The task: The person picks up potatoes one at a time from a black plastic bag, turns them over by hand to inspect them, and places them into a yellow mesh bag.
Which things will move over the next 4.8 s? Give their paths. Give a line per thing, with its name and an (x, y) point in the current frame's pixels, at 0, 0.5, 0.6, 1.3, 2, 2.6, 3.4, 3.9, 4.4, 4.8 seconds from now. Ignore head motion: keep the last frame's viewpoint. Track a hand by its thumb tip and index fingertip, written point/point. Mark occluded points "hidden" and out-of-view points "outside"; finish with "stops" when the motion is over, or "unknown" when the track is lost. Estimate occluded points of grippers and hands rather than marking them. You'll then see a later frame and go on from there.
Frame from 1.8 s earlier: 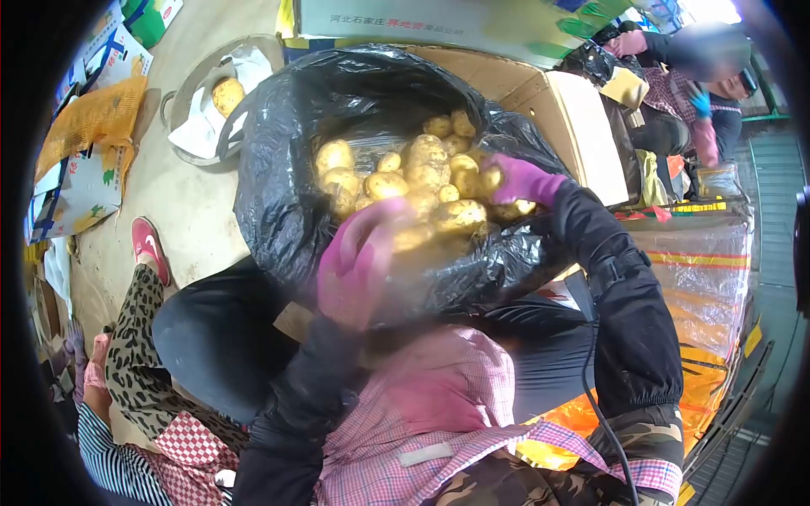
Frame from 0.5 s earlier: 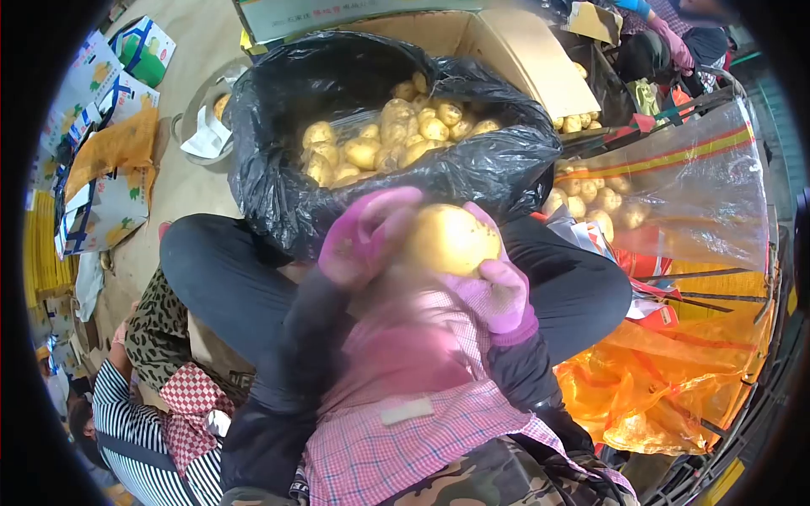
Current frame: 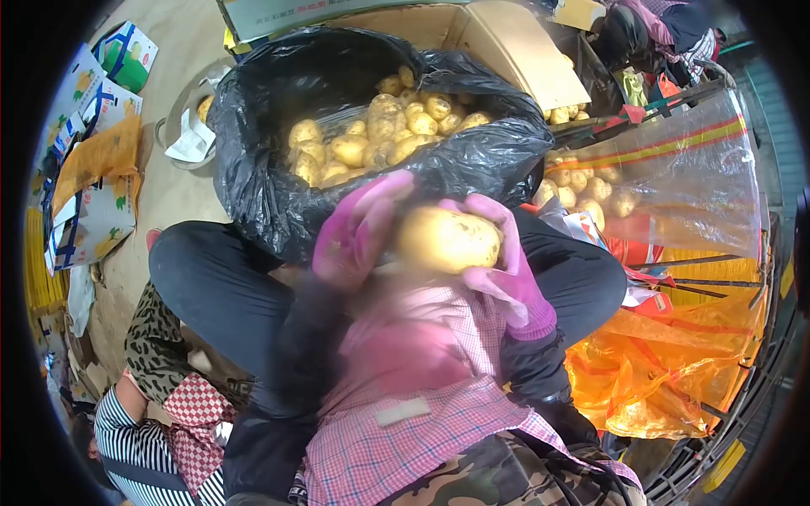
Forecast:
large yellow potato: (448, 240) (422, 237) (421, 241) (393, 252) (436, 236) (438, 248) (432, 253) (442, 271) (451, 259) (459, 247)
left hand: (392, 206)/(403, 183) (404, 226)/(385, 184) (383, 230)/(387, 190) (376, 227)/(388, 197) (420, 239)/(419, 198) (422, 209)/(415, 177) (395, 192)/(399, 164) (392, 157)/(395, 128) (458, 228)/(477, 189) (397, 160)/(409, 125)
right hand: (478, 279)/(470, 197) (397, 247)/(451, 191) (406, 250)/(438, 201) (437, 229)/(427, 205) (441, 272)/(463, 204) (417, 279)/(462, 214) (476, 254)/(440, 224) (496, 263)/(438, 240) (450, 282)/(465, 235) (516, 251)/(473, 213)

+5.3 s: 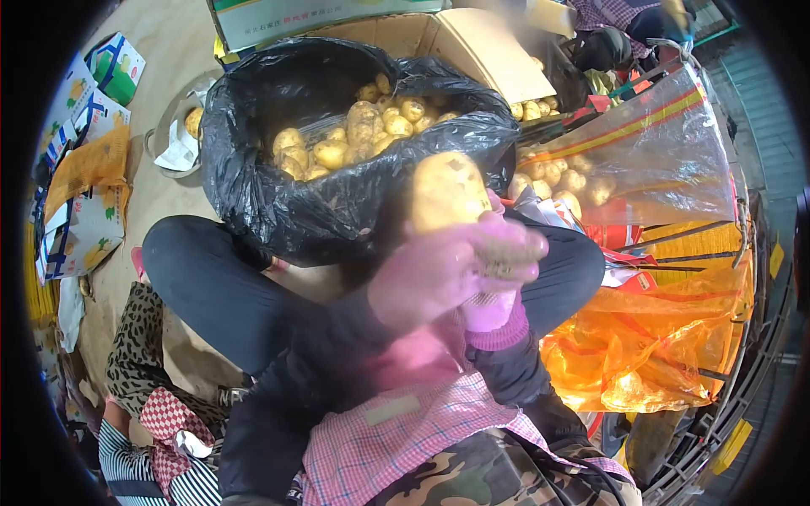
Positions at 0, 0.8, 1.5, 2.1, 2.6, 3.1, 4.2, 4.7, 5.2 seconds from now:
large yellow potato: (447, 197) (588, 414) hidden hidden hidden hidden hidden hidden hidden
round yellow potato: (399, 126) (399, 126) (399, 126) (375, 105) (343, 104) (309, 130) (790, 195) hidden hidden
left hand: (490, 263)/(534, 236) (333, 158)/(334, 147) (368, 217)/(375, 210) (372, 204)/(378, 182) (315, 176)/(318, 176) (325, 167)/(322, 168) (322, 168)/(317, 176) (359, 175)/(346, 152) (356, 178)/(344, 165)
right hand: (444, 261)/(465, 205) (611, 424)/(593, 396) (394, 123)/(394, 112) (369, 106)/(374, 99) (348, 121)/(344, 112) (305, 118)/(306, 139) unknown

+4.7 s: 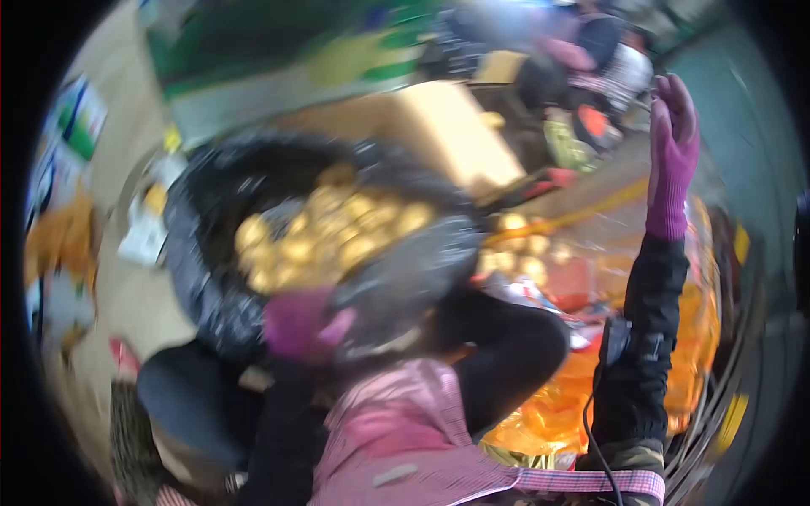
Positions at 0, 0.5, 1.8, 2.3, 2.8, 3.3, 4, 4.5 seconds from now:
large oblong yellow potato: hidden hidden hidden (342, 249) (350, 247) (422, 331) (707, 204) hidden
left hand: (343, 313)/(329, 294) (337, 305)/(322, 288) (334, 306)/(324, 291) (326, 303)/(315, 286) (318, 306)/(318, 286) (379, 351)/(369, 308) (331, 315)/(327, 290) (321, 306)/(317, 283)
right hand: (656, 101)/(667, 79) (285, 228)/(283, 218) (699, 128)/(682, 119) (355, 271)/(321, 244) (370, 242)/(351, 214) (460, 322)/(415, 306) (722, 241)/(693, 186) (348, 249)/(337, 233)

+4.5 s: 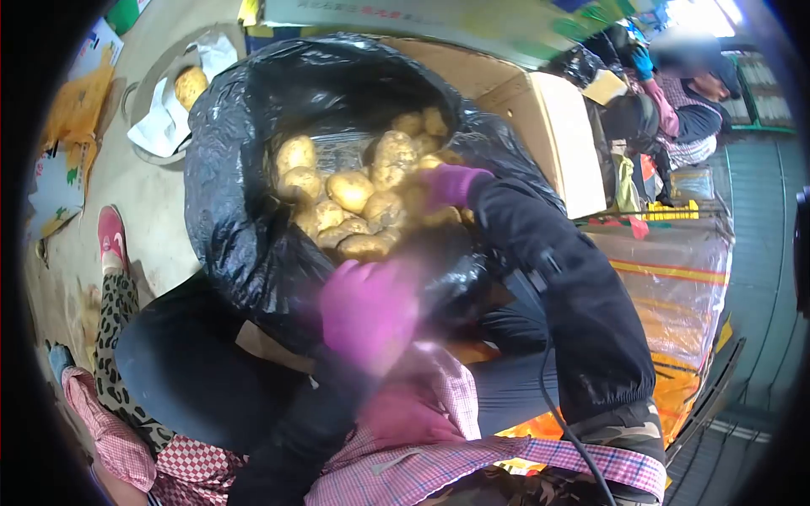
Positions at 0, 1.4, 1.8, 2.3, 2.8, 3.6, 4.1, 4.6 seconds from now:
smooth oval yellow potato: hidden hidden hidden (444, 221) (455, 238) (513, 389) (504, 386) (511, 386)
left hand: (405, 296)/(409, 266) (410, 310)/(424, 282) (404, 295)/(408, 268) (406, 295)/(404, 268) (410, 300)/(415, 272) (500, 392)/(501, 336) (454, 355)/(462, 318) (492, 405)/(488, 337)
right hand: (414, 213)/(402, 188) (766, 288)/(767, 282) (450, 221)/(434, 192) (444, 233)/(421, 228) (482, 230)/(447, 213) (515, 427)/(541, 353) (507, 429)/(517, 343) (549, 435)/(536, 350)

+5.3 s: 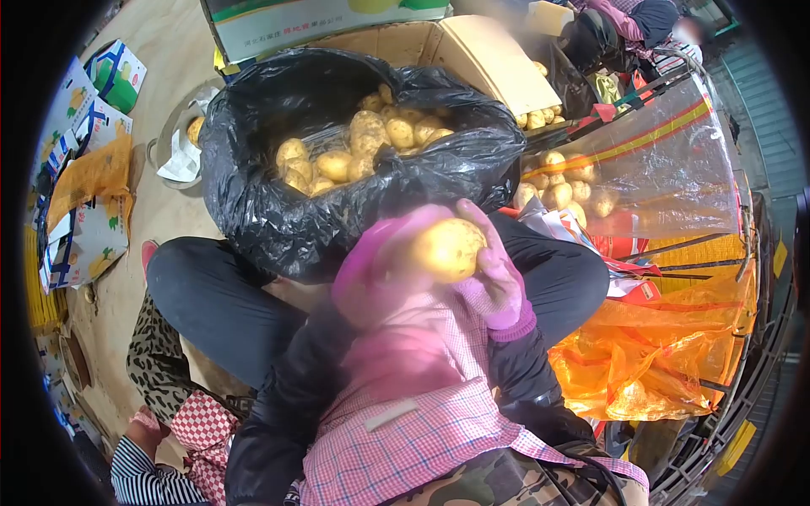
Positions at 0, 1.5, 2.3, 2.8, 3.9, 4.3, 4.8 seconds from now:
smooth oval yellow potato: (447, 249) (454, 236) (478, 232) (568, 107) hidden hidden hidden
plump yellow potato: (400, 132) (400, 132) (400, 132) (400, 132) (391, 127) (393, 138) (384, 124)
left hand: (431, 273)/(435, 217) (410, 248)/(405, 192) (415, 187)/(431, 175) (339, 163)/(341, 141) (361, 189)/(360, 152) (353, 194)/(349, 158) (341, 185)/(332, 143)
right hand: (489, 254)/(462, 207) (478, 294)/(477, 200) (503, 277)/(504, 187) (570, 115)/(566, 105) (393, 135)/(391, 124) (395, 145)/(390, 129) (391, 126)/(388, 96)

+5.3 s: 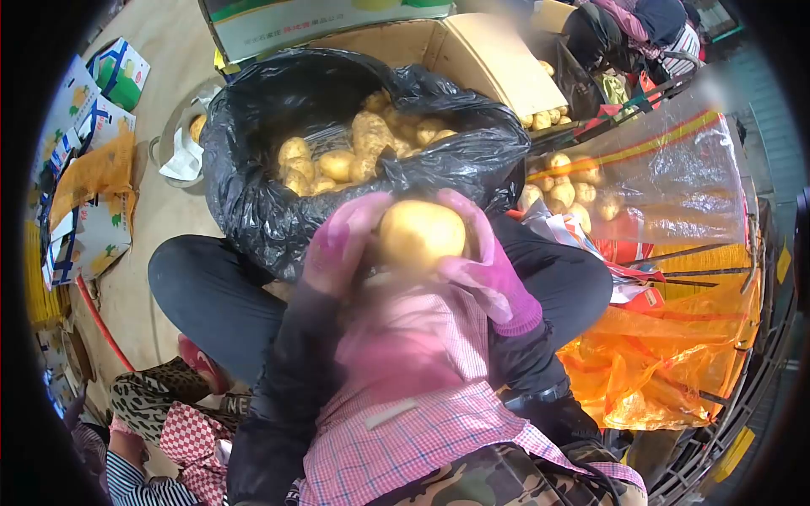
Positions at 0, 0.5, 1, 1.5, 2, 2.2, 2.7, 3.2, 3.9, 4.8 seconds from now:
plump yellow potato: (423, 235) (443, 224) (425, 220) (447, 232) (450, 248) (453, 247) (459, 229) (503, 175) hidden hidden
left hand: (384, 244)/(385, 203) (400, 244)/(395, 188) (385, 226)/(409, 191) (410, 251)/(409, 201) (393, 229)/(405, 198) (381, 231)/(391, 198) (416, 273)/(419, 203) (356, 190)/(355, 154) (349, 183)/(352, 163) (343, 186)/(336, 164)
right hand: (458, 268)/(445, 198) (481, 226)/(457, 208) (458, 272)/(468, 197) (433, 277)/(466, 191) (435, 294)/(469, 213) (444, 306)/(482, 213) (519, 229)/(457, 209) (551, 172)/(514, 154) (497, 73)/(497, 64) (374, 110)/(375, 100)

